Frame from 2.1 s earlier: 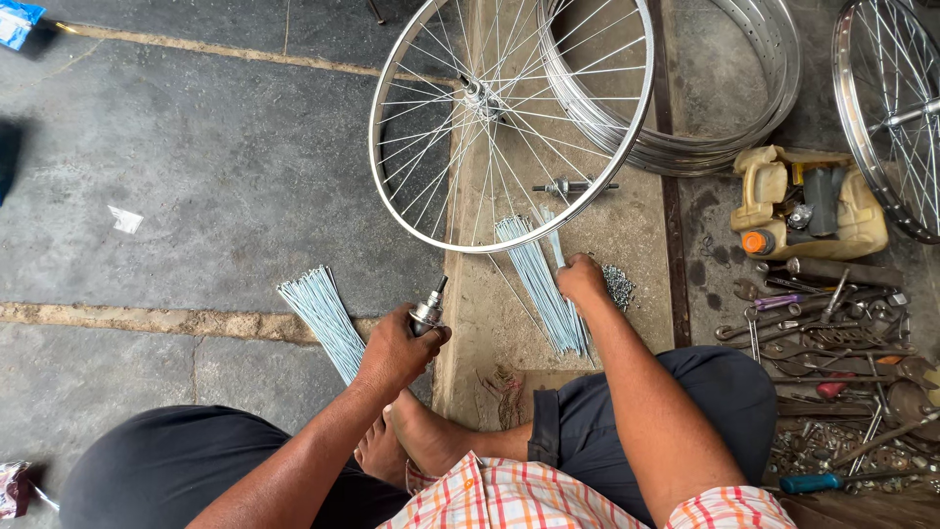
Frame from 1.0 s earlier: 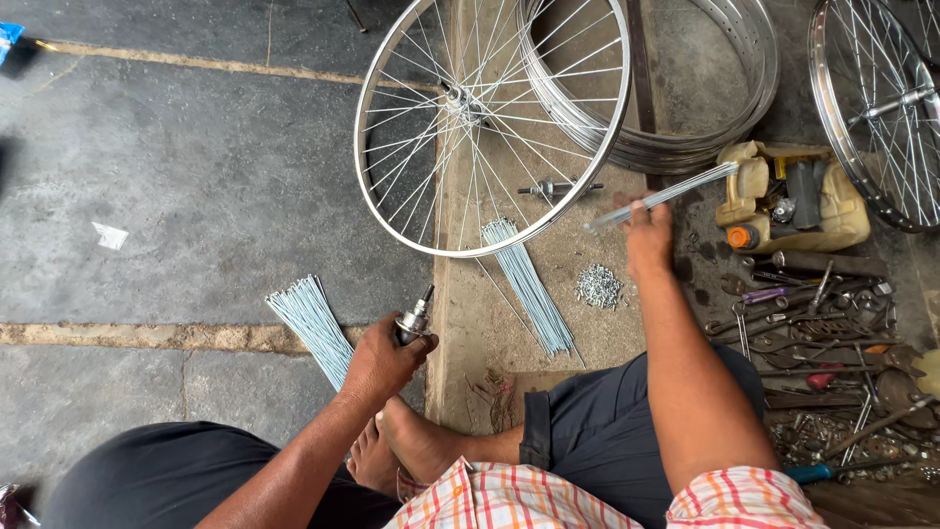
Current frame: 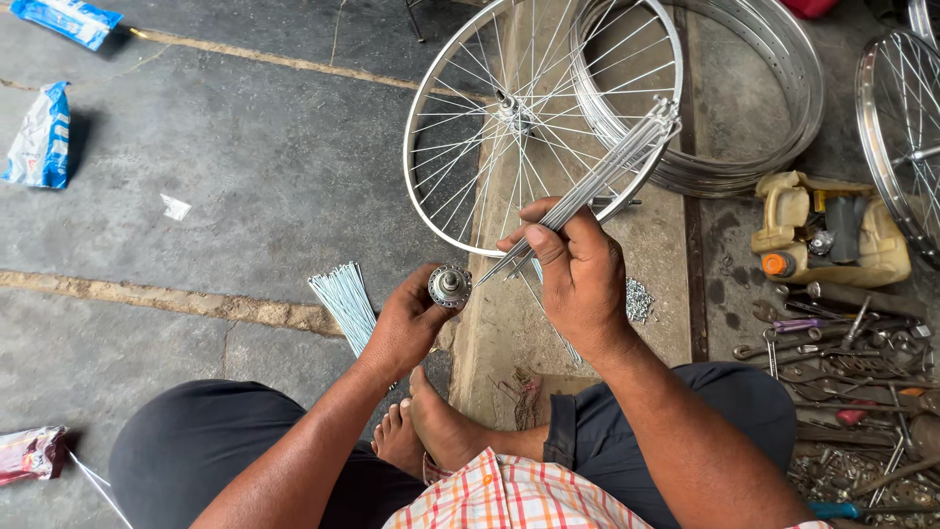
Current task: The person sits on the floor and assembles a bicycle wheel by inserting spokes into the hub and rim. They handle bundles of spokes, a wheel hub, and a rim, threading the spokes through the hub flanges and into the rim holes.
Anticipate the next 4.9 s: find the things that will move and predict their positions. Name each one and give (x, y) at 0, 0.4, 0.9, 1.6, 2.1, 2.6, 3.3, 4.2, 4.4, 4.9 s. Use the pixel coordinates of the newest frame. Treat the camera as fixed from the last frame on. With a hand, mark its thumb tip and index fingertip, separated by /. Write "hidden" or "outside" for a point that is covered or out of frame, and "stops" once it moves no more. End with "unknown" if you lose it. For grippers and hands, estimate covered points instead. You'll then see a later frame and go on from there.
handful of steel spokes: (580, 195) (536, 207) (492, 257) (530, 168) (506, 168) (514, 163) (537, 146) (486, 156) (488, 152) (440, 241)
left hand: (460, 302)/(458, 279) (463, 305)/(461, 277) (454, 301)/(449, 274) (454, 303)/(441, 269) (459, 300)/(444, 269) (461, 301)/(443, 266) (462, 301)/(442, 250) (469, 306)/(445, 261) stops
right hand: (532, 226)/(524, 216) (503, 236)/(499, 225) (497, 270)/(494, 261) (489, 216)/(486, 211) (475, 217)/(471, 211) (475, 215)/(474, 211) (492, 200)/(488, 193) (457, 210)/(457, 204) (456, 207)/(458, 203) (453, 254)/(462, 241)

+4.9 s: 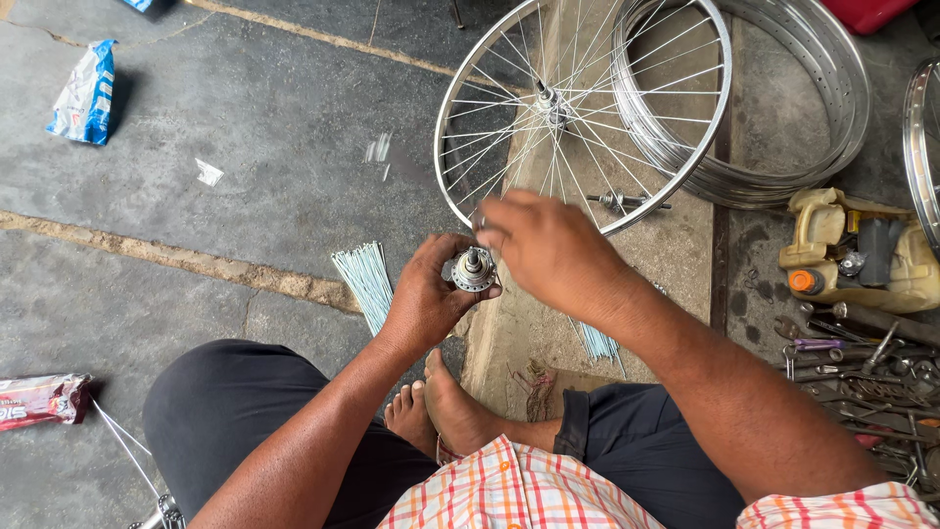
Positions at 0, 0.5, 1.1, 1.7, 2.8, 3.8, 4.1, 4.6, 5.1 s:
handful of steel spokes: (476, 223) (572, 130) (492, 201) (567, 138) (583, 129) (547, 166) (578, 137) (503, 199) (617, 126)
left hand: (499, 295)/(478, 245) (501, 295)/(464, 254) (502, 297)/(463, 252) (498, 292)/(454, 259) (482, 277)/(454, 259) stops
right hand: (488, 238)/(497, 226) (527, 178)/(525, 171) (485, 223)/(490, 214) (522, 180)/(519, 175) (534, 171)/(529, 168) (520, 213)/(516, 209) (530, 169)/(526, 167) (488, 224)/(500, 217) (584, 136)/(564, 133)

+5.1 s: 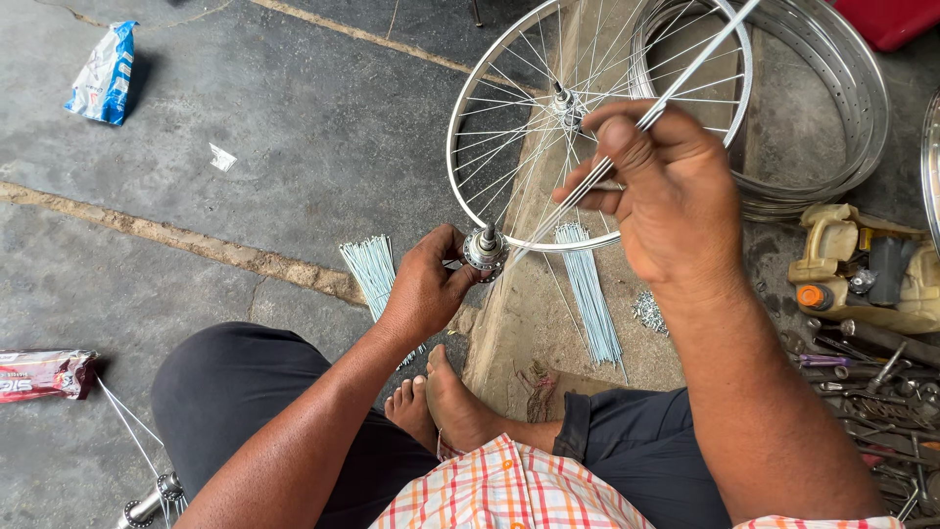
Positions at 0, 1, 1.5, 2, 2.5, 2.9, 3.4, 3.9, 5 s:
silver wheel hub: (485, 250) (490, 258) (489, 254) (493, 249) (492, 251) (499, 261) (500, 255) (487, 249) (491, 271)
handful of steel spokes: (639, 128) (623, 109) (492, 231) (633, 142) (610, 148) (567, 154) (500, 289) (440, 274) (463, 265)
left hand: (488, 270)/(465, 257) (482, 278)/(470, 260) (485, 274)/(469, 254) (488, 272)/(472, 260) (489, 273)/(472, 262) (490, 278)/(474, 273) (489, 275)/(475, 270) (475, 269)/(465, 263) (472, 260)/(468, 250)
right hand: (606, 137)/(585, 133) (613, 95)/(584, 108) (507, 247)/(495, 200) (587, 171)/(585, 166) (556, 186)/(556, 175) (547, 178)/(526, 200) (528, 245)/(526, 196) (582, 327)/(583, 324) (508, 264)/(512, 251)

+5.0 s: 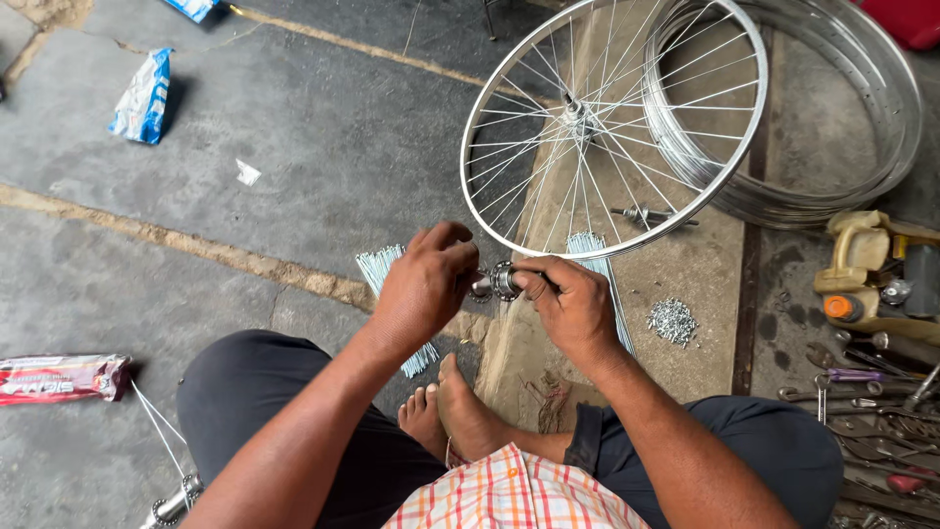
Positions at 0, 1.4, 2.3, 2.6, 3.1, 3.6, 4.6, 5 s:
silver wheel hub: (496, 282) (485, 127) (232, 332) (213, 480) (197, 522) (186, 494) hidden hidden
silver wheel hub: (649, 216) (649, 216) (649, 216) (649, 216) (649, 216) (649, 216) (654, 220) (630, 297)
handful of steel spokes: (470, 276) (476, 182) (219, 372) outside outside hidden hidden hidden
left hand: (479, 270)/(475, 261) (457, 216)/(443, 198) (179, 419)/(185, 400) outside outside (238, 487)/(237, 493) (485, 376)/(485, 355) (544, 346)/(522, 324)
right hand: (515, 274)/(519, 262) (544, 118)/(537, 103) (364, 207)/(356, 205) (351, 274)/(342, 274) (509, 279)/(503, 280) (639, 311)/(637, 307) (648, 241)/(666, 232) (603, 323)/(599, 324)

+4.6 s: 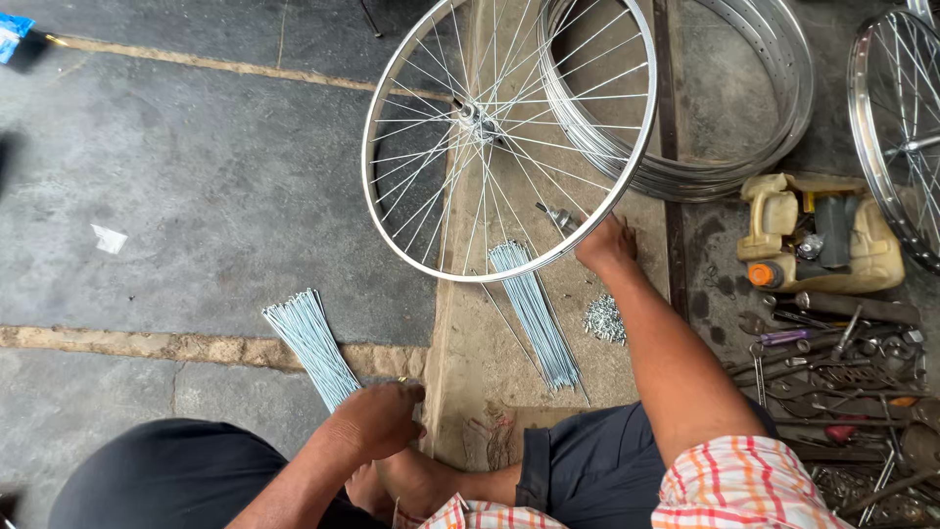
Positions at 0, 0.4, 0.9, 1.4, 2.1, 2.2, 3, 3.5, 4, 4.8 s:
silver wheel hub: (570, 225) (542, 330) (393, 342) (416, 355) (420, 363) (422, 364) (417, 350) (412, 341) (400, 338) (397, 333)
handful of steel spokes: hidden hidden hidden (540, 314) (564, 294) (569, 292) (686, 217) (568, 258) (505, 269) (479, 257)
left hand: (423, 425)/(421, 397) (477, 384)/(454, 358) (414, 357)/(411, 366) (427, 376)/(412, 375) (430, 382)/(410, 385) (430, 382)/(409, 385) (435, 368)/(413, 367) (430, 348)/(426, 319) (420, 349)/(411, 311) (408, 346)/(401, 306)
right hand: (576, 233)/(592, 220) (539, 336)/(538, 334) (511, 315)/(549, 285) (530, 308)/(544, 298) (562, 298)/(564, 287) (565, 297)/(563, 289) (657, 223)/(648, 214) (524, 284)/(516, 266) (457, 301)/(455, 282) (458, 303)/(448, 289)

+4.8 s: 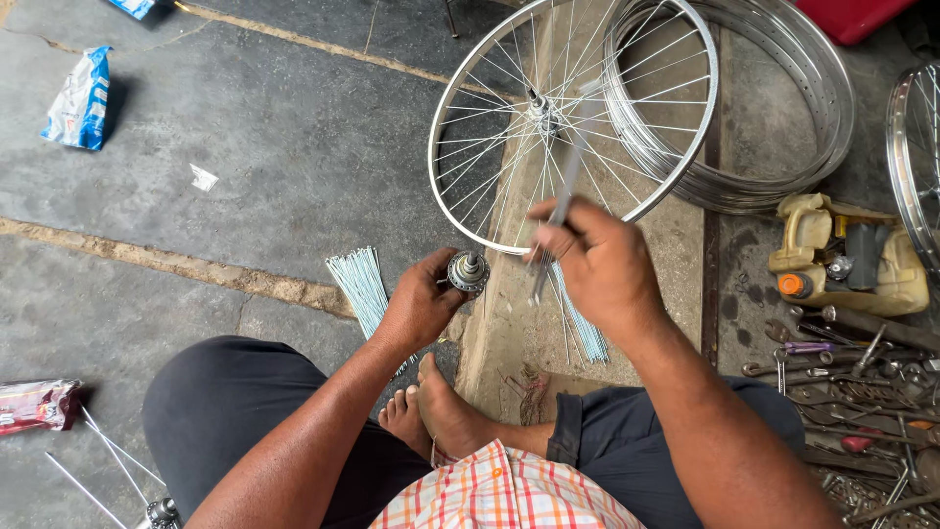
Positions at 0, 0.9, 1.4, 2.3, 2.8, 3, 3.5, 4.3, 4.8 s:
handful of steel spokes: (564, 198) (537, 185) (570, 169) (475, 249) (568, 166) (556, 168) (498, 259) (568, 165) (497, 208)
left hand: (469, 292)/(466, 258) (477, 294)/(470, 260) (475, 293)/(467, 243) (488, 299)/(459, 254) (492, 299)/(453, 263) (492, 300)/(452, 262) (488, 298)/(453, 259) (494, 301)/(453, 269) (498, 305)/(456, 273)
right hand: (541, 236)/(531, 226) (508, 225)/(507, 214) (533, 212)/(527, 199) (499, 275)/(504, 260) (522, 207)/(521, 196) (512, 209)/(512, 198) (506, 275)/(509, 260) (522, 203)/(524, 194) (482, 244)/(500, 230)

